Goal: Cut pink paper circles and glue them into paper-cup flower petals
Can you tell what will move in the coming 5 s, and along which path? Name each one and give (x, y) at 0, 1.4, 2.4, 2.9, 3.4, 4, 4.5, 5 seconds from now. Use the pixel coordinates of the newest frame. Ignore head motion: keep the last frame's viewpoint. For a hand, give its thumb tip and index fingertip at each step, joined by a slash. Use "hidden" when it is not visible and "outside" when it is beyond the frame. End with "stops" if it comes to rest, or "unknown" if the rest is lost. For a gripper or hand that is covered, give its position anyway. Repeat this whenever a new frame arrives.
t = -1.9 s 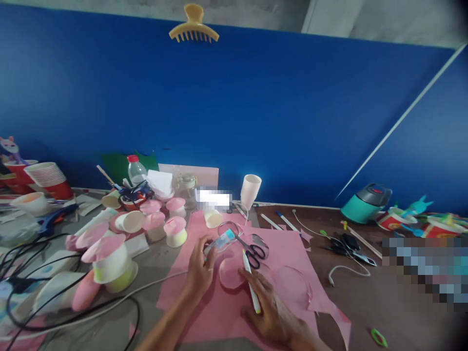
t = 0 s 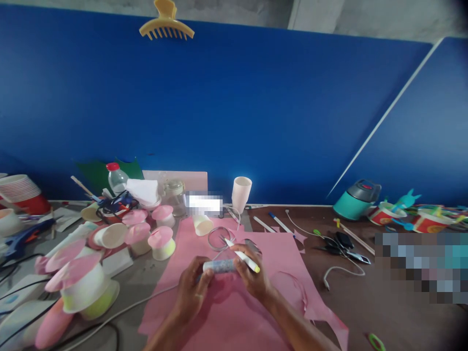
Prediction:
glue tube with turquoise end: (220, 266) (210, 252) (214, 257) (253, 249) (250, 262) (246, 279) (240, 284) (241, 281)
white pen with yellow end: (247, 261) (253, 243) (242, 246) (240, 253) stops
left hand: (211, 265)/(211, 270) (203, 260)/(198, 253) (206, 261)/(203, 259) (223, 280)/(221, 273) (242, 318)/(246, 302) (215, 273)/(215, 263) (220, 273)/(216, 259) (224, 276)/(227, 267)
right hand: (235, 256)/(230, 252) (241, 253)/(243, 237) (232, 271)/(232, 245) (244, 248)/(241, 238) unknown

